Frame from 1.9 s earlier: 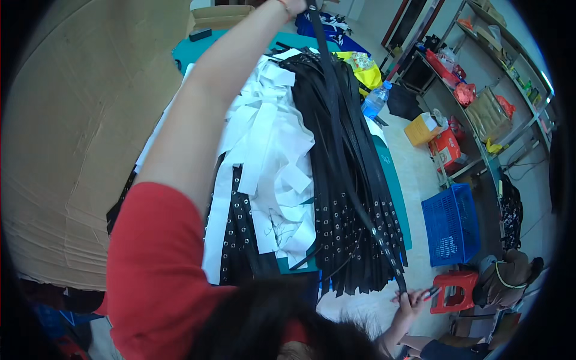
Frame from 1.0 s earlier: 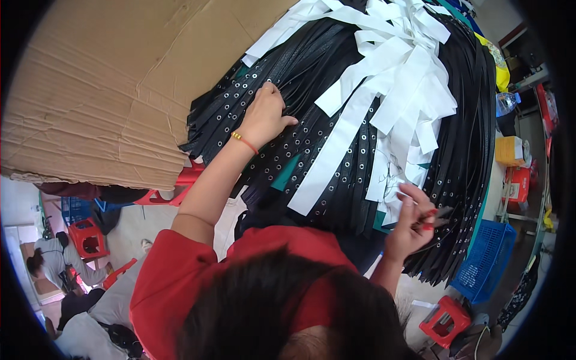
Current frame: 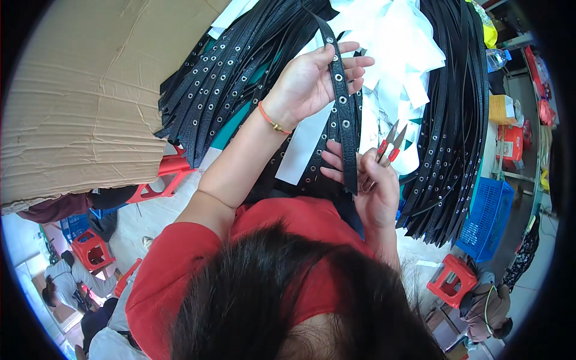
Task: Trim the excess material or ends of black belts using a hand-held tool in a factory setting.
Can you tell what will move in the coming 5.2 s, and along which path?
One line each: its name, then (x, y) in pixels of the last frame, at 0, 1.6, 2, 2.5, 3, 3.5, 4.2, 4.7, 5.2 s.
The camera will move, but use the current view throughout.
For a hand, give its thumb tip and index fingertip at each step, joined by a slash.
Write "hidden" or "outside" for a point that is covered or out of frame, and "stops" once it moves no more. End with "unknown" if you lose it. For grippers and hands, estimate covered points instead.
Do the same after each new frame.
red-handled thread snips: (389, 150) (416, 221) (383, 216) (486, 122) (477, 116) (445, 162) (436, 156) (435, 144) (433, 138)
black belt with metal eyelets: (334, 58) (388, 170) (376, 173) (428, 133) (412, 148) (425, 128) (427, 123) (421, 116) (419, 111)
left hand: (328, 44)/(357, 48) (414, 67)/(421, 74) (399, 78)/(411, 81) (423, 135)/(422, 104) (431, 127)/(435, 124) (426, 118)/(422, 116) (423, 119)/(419, 116) (416, 113)/(413, 107) (414, 109)/(411, 104)
right hand: (371, 160)/(369, 171) (394, 215)/(403, 224) (358, 213)/(379, 220) (460, 117)/(456, 129) (451, 121)/(456, 133) (438, 168)/(453, 165) (430, 166)/(448, 163) (428, 153)/(443, 150) (427, 143)/(440, 148)

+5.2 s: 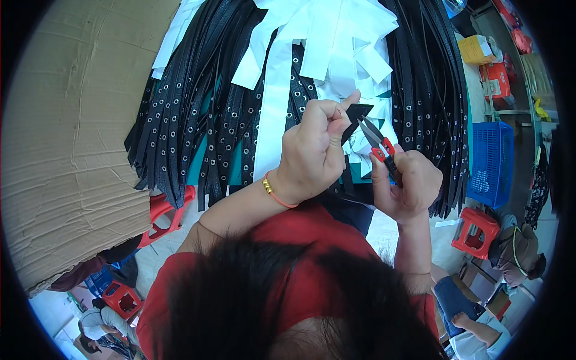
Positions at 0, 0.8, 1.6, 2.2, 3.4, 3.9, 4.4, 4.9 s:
red-handled thread snips: (382, 147) (363, 141) (383, 160) (393, 153) (399, 159) (423, 116) (401, 130) (398, 157)
black belt with metal eyelets: (351, 122) (325, 170) (317, 179) (337, 160) (329, 182) (362, 158) (343, 188) (354, 176)
left hand: (344, 120)/(338, 117) (324, 75)/(342, 83) (328, 119)/(323, 100) (348, 128)/(346, 119) (366, 136)/(366, 146) (371, 143)/(372, 125) (316, 90)/(321, 65) (216, 30)/(219, 14)
right hand: (375, 155)/(392, 159) (329, 171)/(352, 163) (371, 170)/(390, 164) (390, 169)/(418, 164) (397, 170)/(423, 167) (402, 130)/(410, 140) (380, 151)/(383, 154) (364, 193)/(391, 187)

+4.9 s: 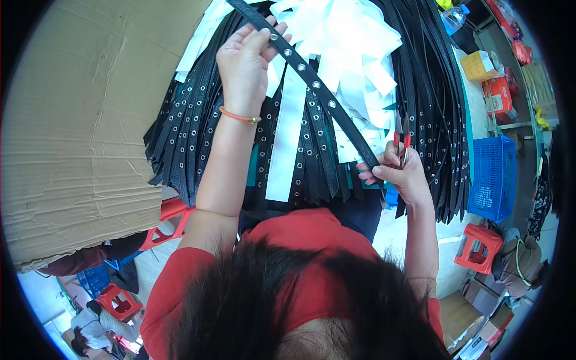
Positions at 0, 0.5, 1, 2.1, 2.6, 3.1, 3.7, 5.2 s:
red-handled thread snips: (401, 139) (383, 27) (391, 137) (509, 165) (503, 140) (393, 166) (324, 157) hidden
black belt with metal eyelets: (367, 155) (366, 106) (315, 68) (480, 57) (469, 81) hidden hidden hidden
black belt with metal eyelets: hidden hidden hidden hidden hidden hidden (268, 108) (297, 93)
left hand: (266, 30)/(266, 20) (378, 153)/(379, 141) outside unknown
right hand: (375, 171)/(397, 164) (348, 47)/(356, 49) (372, 164)/(383, 163) (490, 161)/(498, 168) (489, 134)/(491, 138) (378, 165)/(390, 175) (304, 185)/(315, 183) (402, 239)/(400, 241)

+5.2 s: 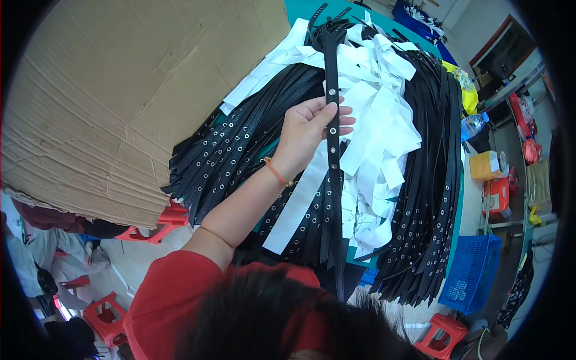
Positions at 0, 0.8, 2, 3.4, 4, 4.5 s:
red-handled thread snips: hidden (405, 238) (394, 228) (408, 232) (406, 237) (406, 241)
black belt with metal eyelets: (335, 180) (366, 182) (370, 219) (380, 220) (381, 225) (382, 227)
left hand: (334, 103)/(343, 101) (363, 179)/(365, 161) (379, 205)/(377, 207) (387, 209)/(387, 206) (387, 215)/(389, 206) (388, 215)/(387, 215)
right hand: (370, 302)/(368, 304) (391, 247)/(385, 249) (391, 234)/(408, 239) (404, 237)/(417, 239) (401, 245)/(415, 245) (402, 247)/(415, 253)

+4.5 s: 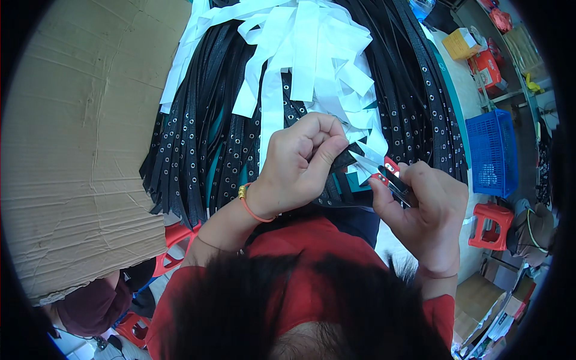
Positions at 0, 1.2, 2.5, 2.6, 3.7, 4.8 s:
red-handled thread snips: (383, 172) (378, 171) (332, 108) (327, 108) (382, 132) (385, 124)
black belt with metal eyelets: (340, 162) (340, 163) (315, 163) (313, 166) (326, 157) (331, 163)
left hand: (341, 142)/(341, 141) (339, 142)/(338, 141) (329, 134)/(345, 151) (330, 135)/(347, 153) (334, 110)/(337, 100) (322, 96)/(326, 92)
right hand: (381, 183)/(404, 186) (377, 186)/(403, 191) (320, 126)/(326, 120) (319, 127)/(327, 122) (376, 141)/(400, 133) (373, 134)/(378, 140)

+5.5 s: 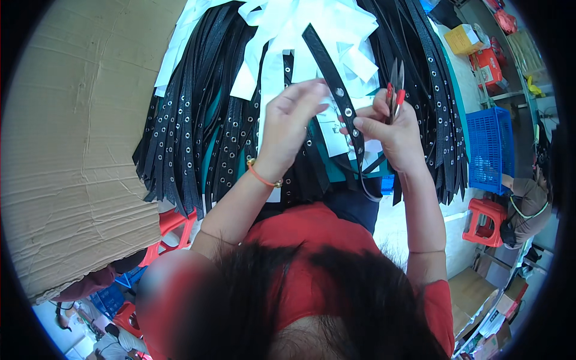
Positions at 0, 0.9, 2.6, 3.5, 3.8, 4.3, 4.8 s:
red-handled thread snips: (395, 94) (378, 17) (500, 138) (254, 168) (247, 169) (234, 178) (282, 181)
black belt with metal eyelets: (358, 148) (356, 83) (469, 18) hidden hidden hidden hidden
black belt with metal eyelets: hidden hidden hidden hidden hidden (164, 128) (194, 106)
left hand: (310, 85)/(320, 78) (374, 144)/(379, 137) unknown
right hand: (360, 122)/(383, 113) (339, 36)/(359, 52) (491, 132)/(494, 130) (232, 173)/(248, 179) (226, 176)/(242, 182) (221, 202)/(233, 197) (255, 202)/(272, 198)

